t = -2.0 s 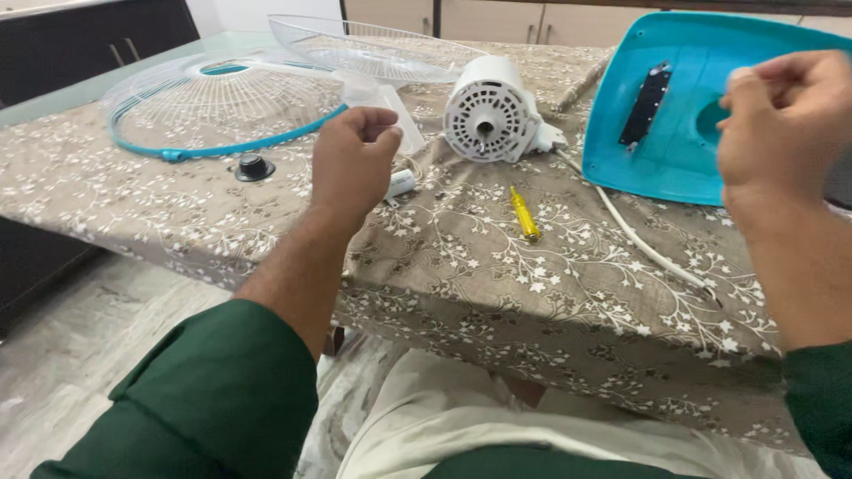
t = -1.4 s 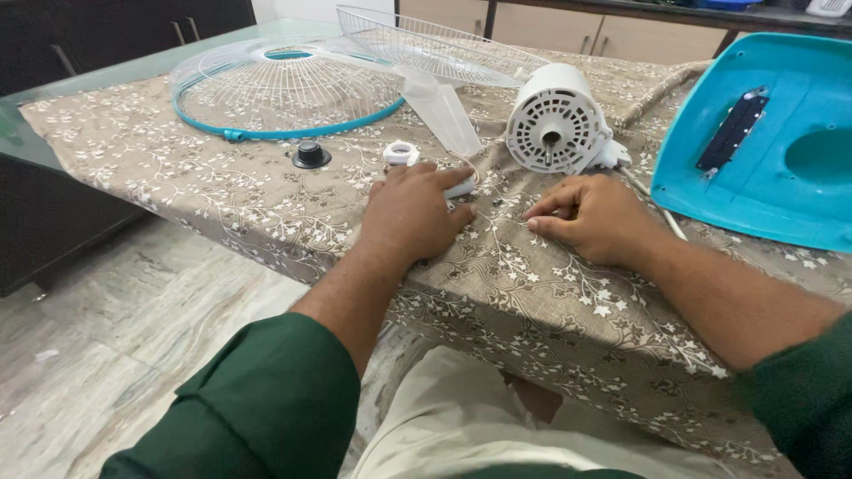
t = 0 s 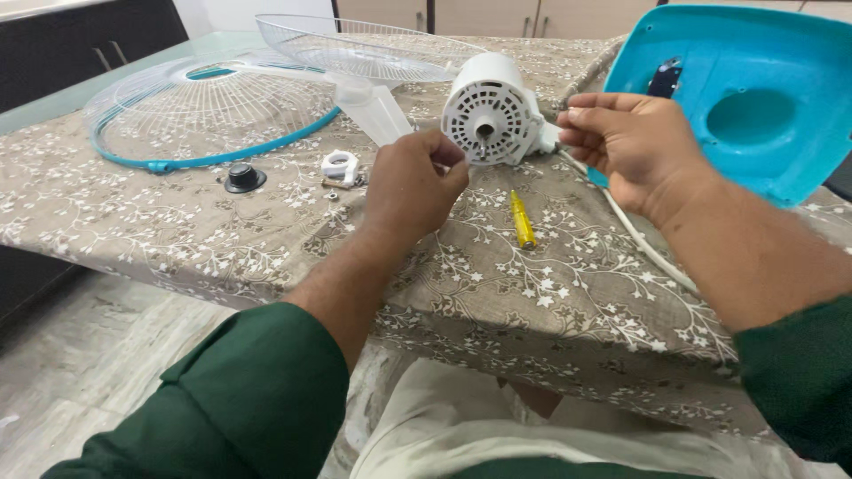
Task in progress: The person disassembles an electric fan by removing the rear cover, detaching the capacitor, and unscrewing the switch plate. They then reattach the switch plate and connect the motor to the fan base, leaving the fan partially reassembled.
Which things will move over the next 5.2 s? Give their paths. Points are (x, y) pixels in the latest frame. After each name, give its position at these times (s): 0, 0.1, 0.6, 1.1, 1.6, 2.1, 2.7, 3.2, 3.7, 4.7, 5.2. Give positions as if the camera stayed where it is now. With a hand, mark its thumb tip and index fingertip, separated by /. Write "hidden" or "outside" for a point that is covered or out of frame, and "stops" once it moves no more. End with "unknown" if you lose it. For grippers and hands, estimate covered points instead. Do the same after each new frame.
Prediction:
left hand: (462, 166)/(456, 160) (499, 145)/(490, 139) (593, 138)/(595, 127) (582, 134)/(583, 126) (583, 134)/(582, 128) (581, 134)/(580, 130) (589, 144)/(582, 133) (629, 166)/(629, 128) (640, 152)/(654, 86) (623, 171)/(582, 108) (620, 173)/(585, 117)
right hand: (578, 110)/(573, 105) (611, 102)/(607, 95) (684, 71)/(684, 78) (674, 61)/(681, 75) (679, 57)/(681, 68) (674, 62)/(701, 55) (683, 118)/(691, 131) (629, 165)/(624, 168) (664, 142)/(661, 146) (651, 149)/(660, 145) (644, 156)/(646, 151)

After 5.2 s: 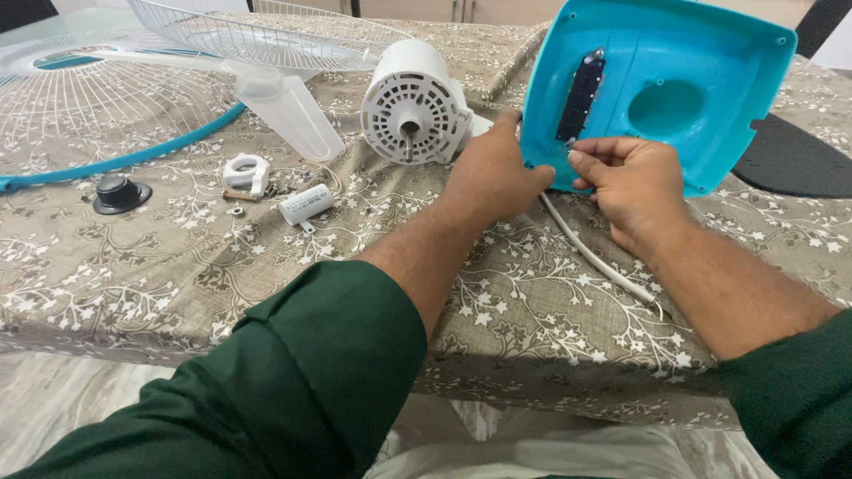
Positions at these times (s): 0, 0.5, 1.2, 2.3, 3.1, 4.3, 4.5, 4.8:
teal fan base: (652, 93) (653, 94) (652, 96) (656, 94) (644, 110) stops
left hand: (547, 176)/(511, 115) (547, 175)/(513, 119) (547, 174)/(513, 118) (541, 163)/(498, 93) (472, 223)/(464, 193) (513, 140)/(511, 158) (516, 143)/(515, 161) (521, 148)/(517, 164)
right hand: (570, 156)/(573, 151) (568, 153)/(572, 148) (565, 151)/(572, 153) (558, 156)/(563, 162) (555, 158)/(566, 170) (589, 63)/(601, 62) (599, 62)/(605, 62) (599, 64)/(603, 65)

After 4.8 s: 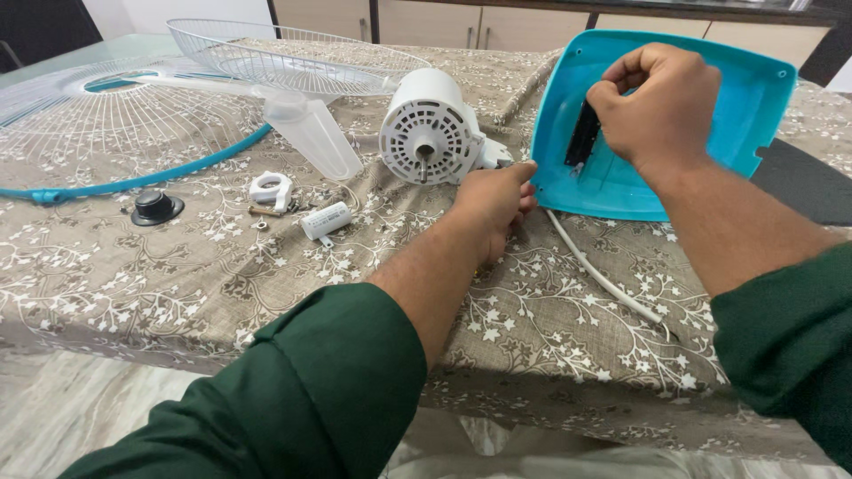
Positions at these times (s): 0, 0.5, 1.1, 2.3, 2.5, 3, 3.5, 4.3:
white cylindrical capacitor: (326, 220) (326, 220) hidden (310, 177) (342, 182) (346, 196) (339, 211) (339, 211)
white motor cable: (586, 266) (586, 266) (586, 266) (586, 266) (586, 266) (572, 277) (545, 285) (480, 101)
left hand: (533, 166)/(529, 181) (489, 155)/(493, 160) (345, 241)/(362, 212) (298, 193)/(282, 182) (340, 197)/(315, 174) (349, 219)/(320, 199) (500, 276)/(509, 226) (501, 104)/(511, 145)
right hand: (609, 87)/(613, 88) (515, 146)/(516, 149) (376, 264)/(383, 242) (370, 251)/(384, 238) (394, 226)/(412, 217) (564, 298)/(602, 290) (507, 242)/(521, 255) (675, 161)/(697, 188)

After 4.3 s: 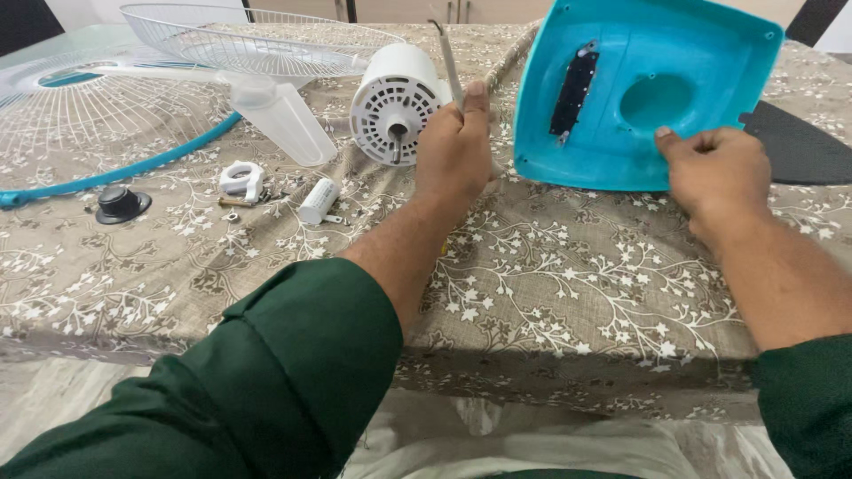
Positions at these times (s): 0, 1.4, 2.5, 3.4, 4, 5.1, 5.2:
teal fan base: (646, 93) (716, 88) (783, 110) (765, 104) stops
white fan motor: (398, 106) (398, 106) (387, 113) (401, 117) (405, 102) (411, 107) (415, 111)
white motor cable: (454, 80) (524, 104) (628, 42) (616, 79) (608, 102) (620, 60) (684, 70)
left hand: (478, 84)/(491, 127) (520, 131)/(524, 134) (573, 32)/(546, 81) (597, 76)/(571, 92) (576, 87)/(547, 117) (585, 60)/(608, 86) (632, 75)/(626, 112)
right hand: (659, 137)/(682, 163) (690, 146)/(757, 105) (825, 167)/(844, 141) (813, 152)/(830, 125) (814, 151)/(828, 120) (813, 160)/(825, 125) (815, 159)/(827, 125)

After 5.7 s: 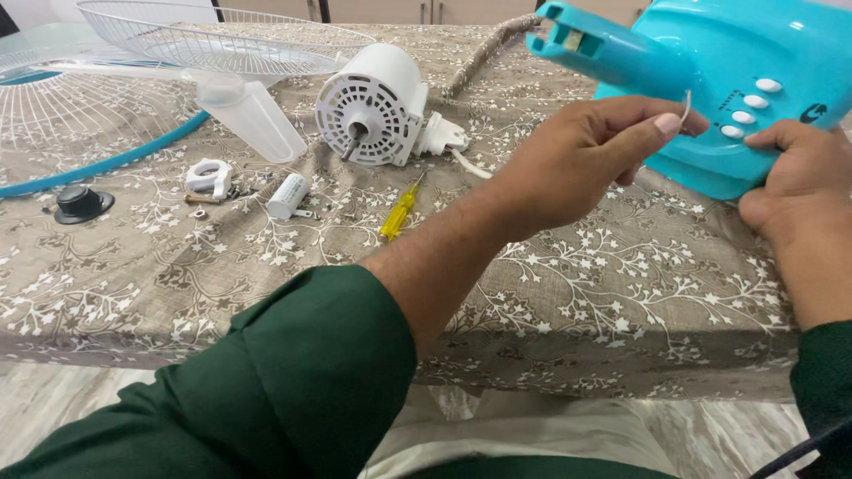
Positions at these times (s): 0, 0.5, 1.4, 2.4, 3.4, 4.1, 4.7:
teal fan base: (726, 82) (748, 82) (729, 86) (710, 91) stops
white motor cable: (482, 173) (466, 195) (541, 73) (513, 102) hidden hidden hidden
left hand: (668, 130)/(691, 136) (623, 142)/(607, 161) (525, 84)/(518, 90) (508, 111)/(487, 82) (527, 109)/(516, 61) (511, 109)/(476, 64) (520, 116)/(485, 67)
right hand: (768, 136)/(778, 101) (783, 132)/(794, 95) (771, 134)/(784, 91) (750, 142)/(780, 98) (739, 143)/(787, 82) (735, 147)/(785, 86) (737, 147)/(791, 78)

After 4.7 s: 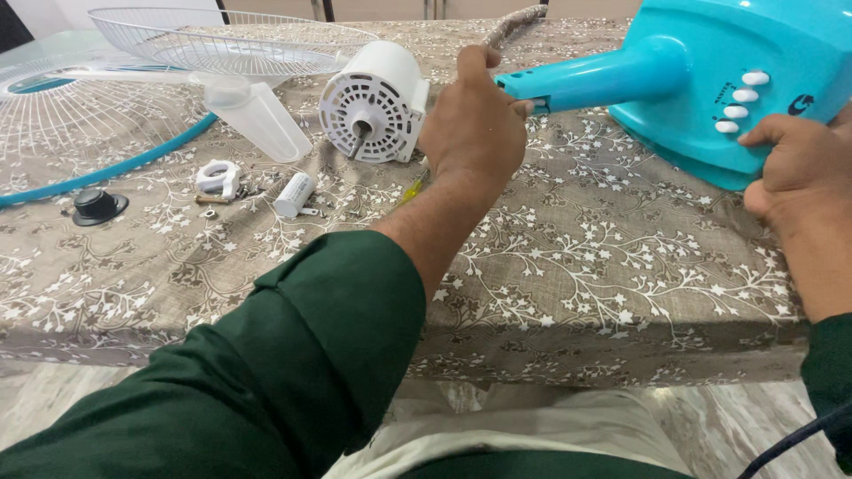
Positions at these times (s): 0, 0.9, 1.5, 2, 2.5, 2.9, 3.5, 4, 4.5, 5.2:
teal fan base: (712, 80) (715, 67) (688, 73) (688, 73) (688, 73) (688, 73) (688, 73) (688, 73) (705, 63) (677, 67)
white motor cable: hidden (549, 150) (525, 155) (404, 184) (400, 179) (404, 174) (398, 179) (400, 177) (394, 179) (483, 120)
left hand: (523, 108)/(487, 60) (539, 150)/(528, 150) (509, 152)/(511, 156) (503, 194)/(501, 187) (512, 174)/(509, 186) (524, 168)/(511, 181) (517, 163)/(511, 166) (511, 178)/(509, 176) (497, 159)/(496, 159) (507, 107)/(498, 98)
right hand: (743, 134)/(799, 63) (726, 124)/(751, 81) (540, 166)/(539, 152) (528, 175)/(525, 173) (525, 177)/(521, 169) (527, 161)/(530, 174) (531, 161)/(524, 164) (536, 165)/(532, 172) (622, 68)/(609, 114) (628, 47)/(587, 84)

